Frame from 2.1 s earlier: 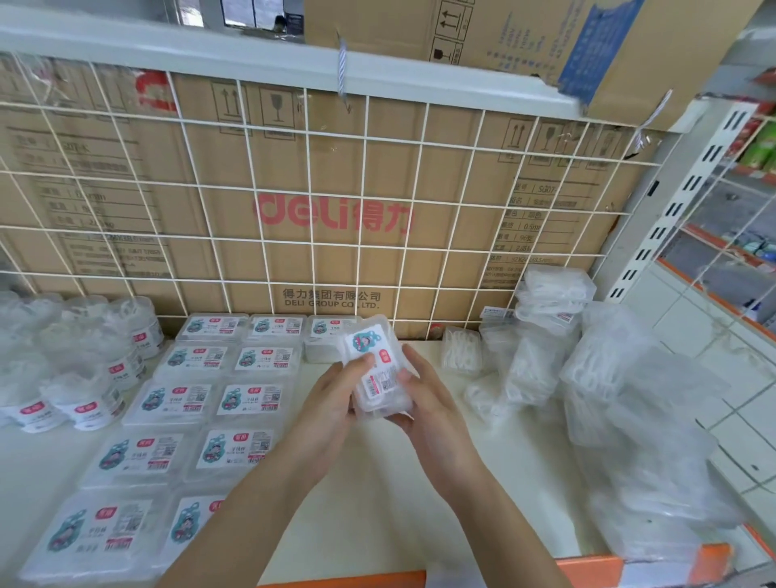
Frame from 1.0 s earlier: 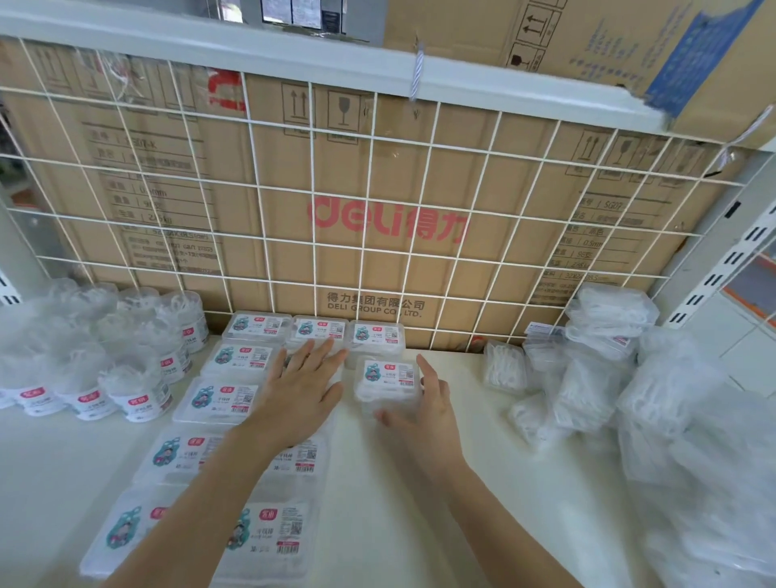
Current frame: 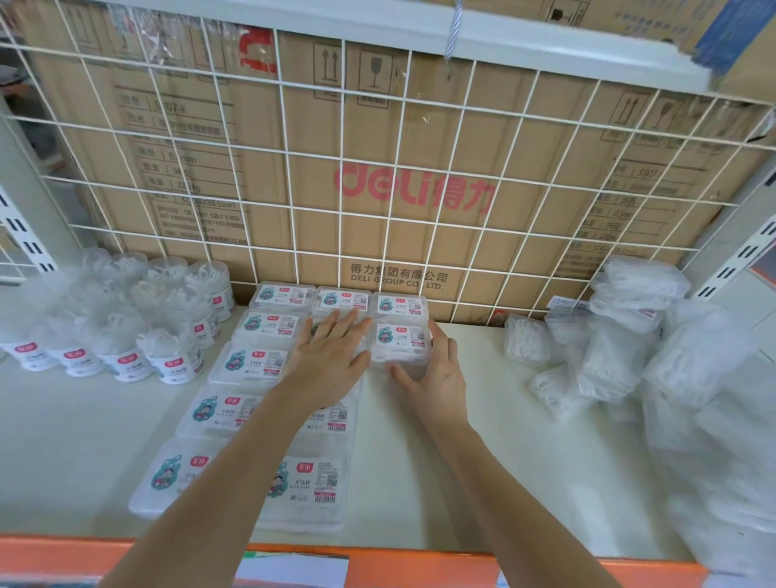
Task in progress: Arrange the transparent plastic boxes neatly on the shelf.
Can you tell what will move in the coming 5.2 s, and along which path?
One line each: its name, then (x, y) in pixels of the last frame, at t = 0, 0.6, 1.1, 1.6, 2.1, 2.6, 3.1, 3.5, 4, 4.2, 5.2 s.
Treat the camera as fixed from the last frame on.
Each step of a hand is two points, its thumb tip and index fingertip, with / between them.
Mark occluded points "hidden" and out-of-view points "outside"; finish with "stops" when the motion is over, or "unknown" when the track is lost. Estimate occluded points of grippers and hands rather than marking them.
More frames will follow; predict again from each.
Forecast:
clear labeled plastic box: hidden hidden hidden hidden (621, 357) (548, 335) (439, 348) (373, 348) (419, 399) (409, 412) (404, 397)
clear labeled plastic box: hidden hidden hidden hidden (686, 364) (665, 331) (541, 342) (425, 352) (432, 375) (414, 386) (400, 375)
left hand: (366, 344)/(369, 307) (365, 343)/(369, 307) (421, 335)/(423, 305) (604, 380)/(611, 332) (631, 375)/(633, 328) (518, 308)/(548, 314) (433, 343)/(432, 336) (408, 350)/(401, 324) (381, 351)/(366, 299) (382, 381)/(377, 332) (384, 389)/(382, 331)
right hand: (389, 362)/(426, 320) (388, 361)/(430, 317) (576, 403)/(574, 374) (680, 386)/(702, 342) (662, 385)/(692, 323) (718, 330)/(646, 313) (563, 337)/(546, 332) (446, 351)/(430, 339) (442, 375)/(445, 366) (431, 381)/(435, 373) (391, 402)/(413, 357)

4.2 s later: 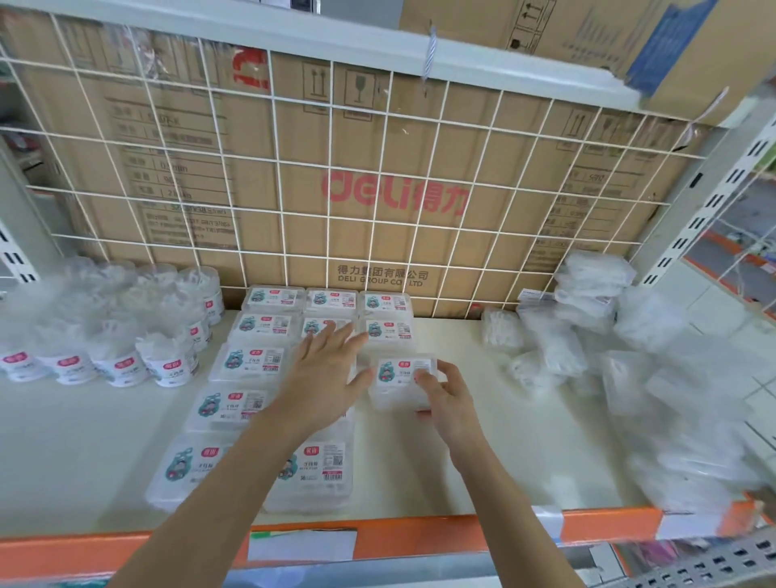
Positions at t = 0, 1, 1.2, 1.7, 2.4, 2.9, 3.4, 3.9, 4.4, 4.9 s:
clear labeled plastic box: (400, 398) (396, 383) (396, 385) (387, 388) (387, 388) (387, 388) (387, 388) (387, 388) (387, 388) hidden
clear labeled plastic box: (404, 373) (390, 363) stops
clear labeled plastic box: (533, 373) (533, 373) (533, 373) (533, 373) (533, 373) (528, 376) (519, 370) (519, 367) (482, 384) (417, 398)
clear labeled plastic box: (560, 347) (560, 347) (560, 347) (560, 347) (560, 347) (567, 336) (586, 338) (574, 348) (565, 361) (466, 408)
left hand: (377, 367)/(367, 325) (379, 375)/(371, 325) (378, 375)/(372, 326) (375, 367)/(370, 326) (450, 345)/(446, 324) (542, 394)/(521, 348) (519, 383)/(500, 365) (517, 375)/(507, 367) (475, 396)/(471, 376) (457, 409)/(425, 368)
right hand: (419, 368)/(422, 360) (385, 388)/(401, 348) (381, 391)/(406, 346) (401, 367)/(424, 329) (540, 359)/(554, 334) (544, 359)/(548, 336) (572, 354)/(569, 323) (574, 349)/(552, 338) (539, 378)/(569, 324) (478, 404)/(479, 398)

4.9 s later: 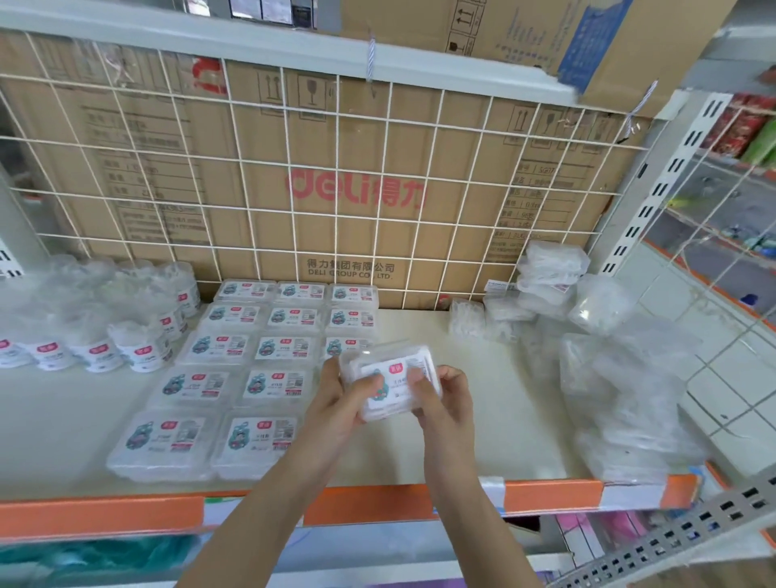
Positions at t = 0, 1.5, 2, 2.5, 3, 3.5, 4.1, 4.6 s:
clear labeled plastic box: (355, 373) (341, 414) stops
clear labeled plastic box: (395, 379) (346, 388) (345, 387) (339, 386) stops
clear labeled plastic box: (467, 319) (467, 319) (467, 319) (467, 319) (467, 319) (467, 319) (457, 326) (454, 334)
left hand: (389, 381)/(372, 349) (303, 432)/(298, 407) (302, 435)/(300, 412) (304, 418)/(296, 424) (337, 383)/(346, 332) (467, 350)/(468, 311) (479, 337)/(469, 308) (460, 345)/(468, 316)
right hand: (407, 376)/(419, 375) (345, 421)/(354, 372) (338, 416)/(355, 368) (373, 395)/(400, 356) (491, 387)/(502, 353) (491, 348)/(503, 316) (487, 333)/(495, 296) (486, 328)/(486, 297)

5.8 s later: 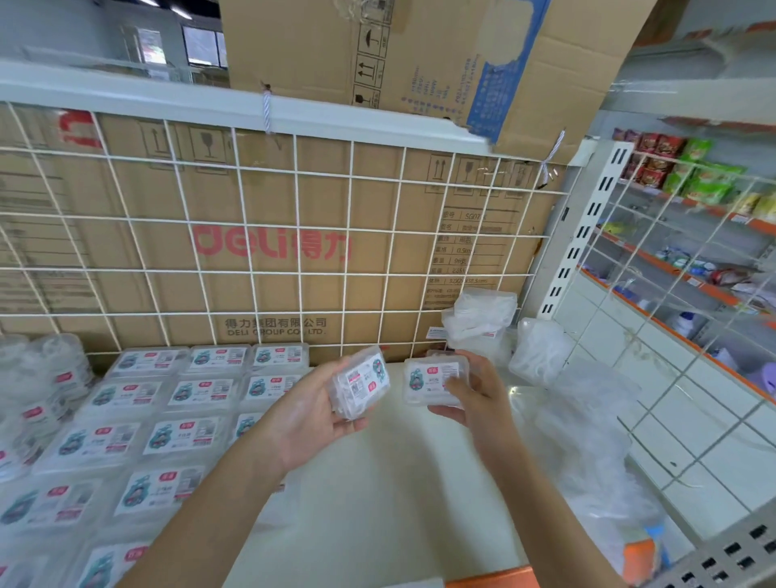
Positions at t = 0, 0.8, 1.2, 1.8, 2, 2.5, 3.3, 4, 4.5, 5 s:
clear labeled plastic box: (360, 382) (246, 427) (203, 472) (255, 532) (294, 566) (272, 581) outside outside hidden hidden
clear labeled plastic box: (435, 379) (355, 421) (253, 468) (269, 497) (306, 532) (270, 546) (246, 548) (240, 554) stops
left hand: (353, 367)/(374, 363) (215, 436)/(234, 424) (198, 514)/(229, 448) (195, 527)/(188, 453) (159, 553)/(203, 480) (174, 553)/(208, 516) (174, 551)/(221, 493) (193, 514)/(223, 466) (296, 420)/(311, 386) (428, 355)/(425, 321)
right hand: (445, 382)/(449, 355) (362, 432)/(372, 405) (251, 491)/(288, 467) (263, 507)/(289, 467) (306, 541)/(323, 494) (275, 535)/(295, 515) outside/(292, 485) (349, 523)/(369, 470) (502, 352)/(507, 326) (478, 322)/(484, 288)

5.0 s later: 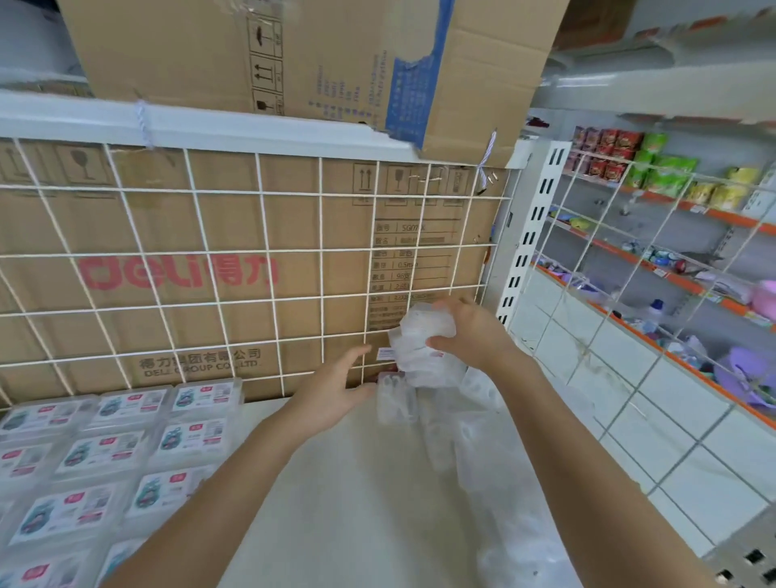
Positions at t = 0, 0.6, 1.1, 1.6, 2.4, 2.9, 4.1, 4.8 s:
clear labeled plastic box: (416, 352) (406, 347) (329, 362) (285, 410) (266, 395) (265, 435) (274, 410) (273, 411)
clear labeled plastic box: (428, 324) (465, 304) (431, 326) (388, 365) (292, 377) (273, 410) (278, 387) (275, 384)
left hand: (374, 381)/(372, 342) (424, 369)/(395, 332) (312, 348)/(334, 349) (279, 424)/(289, 402) (255, 373)/(281, 372) (247, 394)/(257, 385) (217, 427)/(235, 378) (216, 430)/(233, 381)
right hand: (428, 340)/(435, 301) (462, 312)/(477, 289) (452, 307)/(431, 323) (406, 353)/(371, 362) (274, 393)/(297, 361) (281, 413)/(295, 388) (271, 421)/(288, 378) (321, 403)/(326, 361)

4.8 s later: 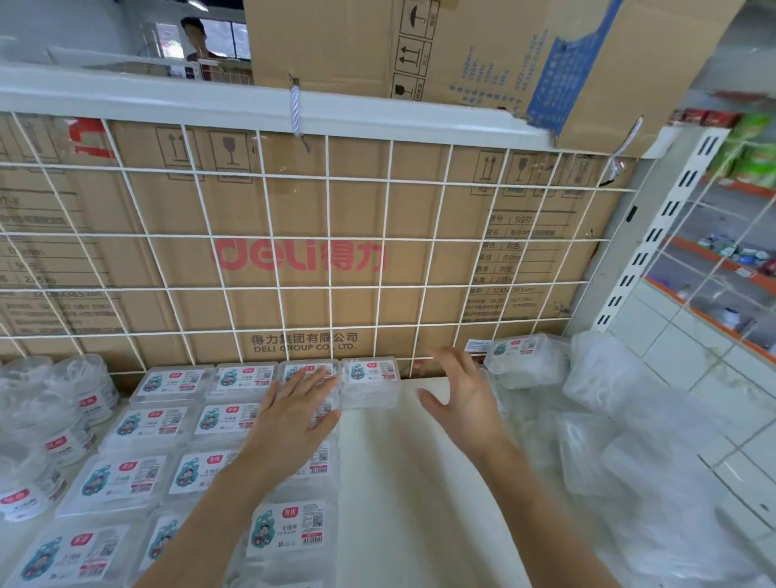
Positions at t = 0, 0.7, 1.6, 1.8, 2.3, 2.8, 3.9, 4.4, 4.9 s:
clear labeled plastic box: (521, 354) (499, 347) (386, 403) (377, 406) (371, 402) (351, 406) (384, 441) (377, 437) (371, 434)
clear labeled plastic box: (529, 377) hidden (499, 370) (493, 352) (463, 375) (404, 387) (387, 418) (379, 411) (376, 407)
left hand: (334, 411)/(335, 363) (350, 399)/(343, 367) (383, 398)/(377, 370) (373, 404)/(364, 370) (367, 400)/(357, 376) (358, 403)/(356, 375) (349, 395)/(343, 362) (328, 419)/(336, 378) (327, 417)/(336, 372)
right hand: (421, 391)/(426, 351) (496, 360)/(506, 327) (502, 376)/(502, 345) (484, 361)/(489, 331) (458, 366)/(448, 359) (401, 379)/(426, 384) (390, 412)/(407, 399) (382, 443)/(393, 392) (373, 428)/(397, 379)

